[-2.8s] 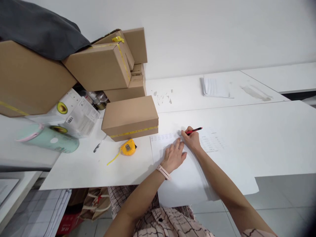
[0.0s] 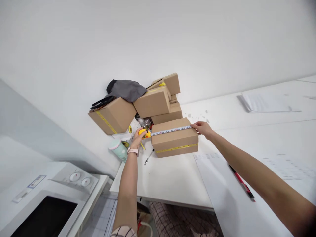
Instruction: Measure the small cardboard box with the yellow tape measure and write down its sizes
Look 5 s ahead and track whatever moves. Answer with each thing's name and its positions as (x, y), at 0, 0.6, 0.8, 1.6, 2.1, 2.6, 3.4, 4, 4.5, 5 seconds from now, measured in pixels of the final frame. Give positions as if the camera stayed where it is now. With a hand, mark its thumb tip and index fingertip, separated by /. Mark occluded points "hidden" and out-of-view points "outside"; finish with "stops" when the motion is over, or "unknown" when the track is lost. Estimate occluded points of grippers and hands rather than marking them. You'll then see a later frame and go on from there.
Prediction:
yellow tape measure: (144, 134) (145, 136) (166, 174) (188, 157) (191, 162) (183, 166) (160, 148) (194, 173) (195, 174) (188, 181)
small cardboard box with yellow tape: (175, 138) (175, 138) (175, 138) (175, 138) (175, 138) (175, 138) (179, 133) (178, 129) (178, 130) (178, 135)
left hand: (146, 131)/(144, 128) (149, 137)/(147, 132) (167, 171)/(171, 162) (184, 144)/(189, 150) (188, 150)/(191, 154) (184, 158)/(181, 157) (163, 146)/(159, 141) (200, 169)/(194, 164) (202, 172)/(196, 166) (198, 188)/(187, 171)
right hand: (190, 126)/(193, 127) (193, 123)/(196, 125) (191, 116)/(191, 119) (175, 120)/(173, 119) (175, 121)/(173, 120) (182, 113)/(180, 111) (191, 115)/(193, 116) (189, 116)/(179, 111) (187, 116)/(178, 114) (183, 125)/(185, 119)

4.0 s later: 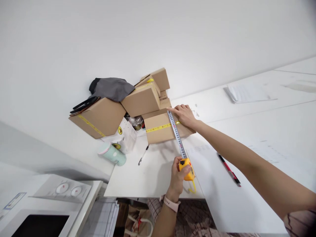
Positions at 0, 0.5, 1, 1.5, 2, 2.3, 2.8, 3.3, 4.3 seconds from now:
yellow tape measure: (186, 169) (187, 170) (180, 178) (192, 208) (199, 191) (170, 144) (162, 137) stops
red and black pen: (228, 169) (228, 169) (228, 169) (228, 169) (228, 169) (228, 164) (235, 142) (239, 135) (237, 140)
small cardboard box with yellow tape: (169, 126) (169, 127) (169, 133) (173, 142) stops
left hand: (191, 166)/(185, 161) (193, 167)/(187, 162) (189, 184)/(179, 168) (198, 221)/(193, 194) (208, 201)/(192, 170) (178, 147)/(171, 136) (190, 149)/(191, 143) (246, 166)/(232, 150) (243, 165)/(231, 150)
right hand: (178, 112)/(168, 108) (176, 113)/(167, 111) (173, 122)/(175, 116) (239, 142)/(226, 133) (222, 180)/(216, 172) (225, 163)/(228, 163) (240, 147)/(234, 142) (223, 136)/(225, 141) (225, 142)/(231, 144)

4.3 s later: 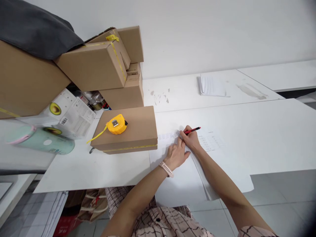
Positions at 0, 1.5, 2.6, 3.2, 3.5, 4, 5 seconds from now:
yellow tape measure: (117, 124) (117, 124) (117, 124) (119, 126) (122, 127) (117, 132) (87, 127)
red and black pen: (191, 131) (192, 131) (197, 131) (183, 152) (182, 163) stops
left hand: (189, 153)/(184, 140) (189, 152)/(183, 140) (189, 152)/(184, 140) (124, 133)/(116, 123) (119, 132)/(117, 123) (99, 135)/(110, 131) (76, 122)/(83, 123)
right hand: (181, 132)/(185, 135) (182, 132)/(186, 135) (185, 129)/(188, 132) (186, 142)/(176, 138) (165, 134)/(160, 130) (121, 131)/(123, 134) (150, 120)/(153, 120)

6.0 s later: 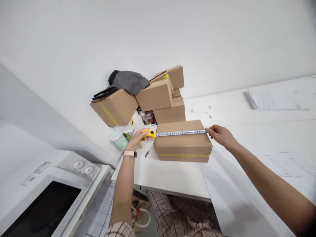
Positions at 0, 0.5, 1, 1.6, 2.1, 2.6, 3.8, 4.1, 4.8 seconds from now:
yellow tape measure: (149, 134) (186, 166) (192, 174) (155, 164) (161, 147) (194, 168) (186, 179) (192, 202) (195, 179)
red and black pen: (253, 174) (253, 174) (253, 174) (253, 174) (253, 174) (253, 174) (253, 174) (253, 174) (248, 164)
small cardboard box with yellow tape: (183, 141) (183, 141) (183, 141) (183, 141) (183, 129) (182, 127) (176, 133) (173, 130) (173, 130)
left hand: (149, 133)/(151, 131) (184, 161)/(192, 161) (189, 163)/(196, 164) (156, 162)/(153, 155) (164, 146)/(160, 139) (197, 165)/(194, 157) (191, 184)/(181, 163) (198, 213)/(191, 183) (200, 187)/(190, 160)
right hand: (206, 128)/(209, 132) (183, 116)/(185, 120) (180, 121)/(183, 124) (214, 140)/(208, 132) (197, 110)/(198, 113) (195, 112)/(186, 108) (184, 125)/(186, 120) (219, 133)/(204, 131) (245, 164)/(251, 169)

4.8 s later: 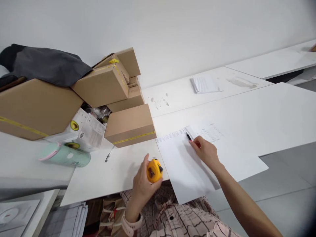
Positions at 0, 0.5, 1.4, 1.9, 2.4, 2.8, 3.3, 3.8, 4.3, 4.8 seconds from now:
yellow tape measure: (154, 170) (131, 162) (129, 163) stops
red and black pen: (192, 142) (189, 144) (165, 137) (166, 139) (167, 139) (167, 139) (167, 139) (167, 139) (168, 138) (171, 141)
left hand: (158, 177)/(147, 155) (134, 164)/(130, 153) (174, 164)/(167, 151) (172, 160)/(166, 151) stops
right hand: (189, 143)/(193, 146) (191, 139)/(186, 137) (157, 137)/(161, 139) (159, 139)/(164, 143) (159, 140)/(164, 143) (160, 140)/(165, 143) (160, 140)/(165, 143) (160, 140)/(165, 143) (161, 140)/(165, 142) (164, 138)/(164, 138)

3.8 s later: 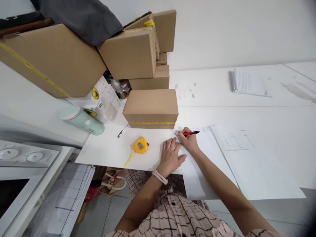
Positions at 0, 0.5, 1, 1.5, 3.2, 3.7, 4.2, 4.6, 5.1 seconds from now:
yellow tape measure: (141, 145) (141, 145) (141, 145) (143, 145) (138, 107) (137, 106) (131, 100) (129, 104) (129, 104)
red and black pen: (189, 134) (189, 133) (193, 137) (199, 148) stops
small cardboard box with yellow tape: (151, 109) (151, 109) (151, 109) (151, 109) (172, 115) stops
left hand: (185, 156)/(182, 145) (185, 156)/(182, 145) (184, 155)/(182, 145) (148, 148)/(141, 138) unknown
right hand: (179, 132)/(183, 136) (179, 132)/(184, 136) (185, 132)/(184, 132) (201, 142)/(193, 136) (195, 99)/(196, 103) (194, 98)/(197, 101) (191, 99)/(194, 102) (191, 99)/(194, 102) (193, 97)/(196, 102)

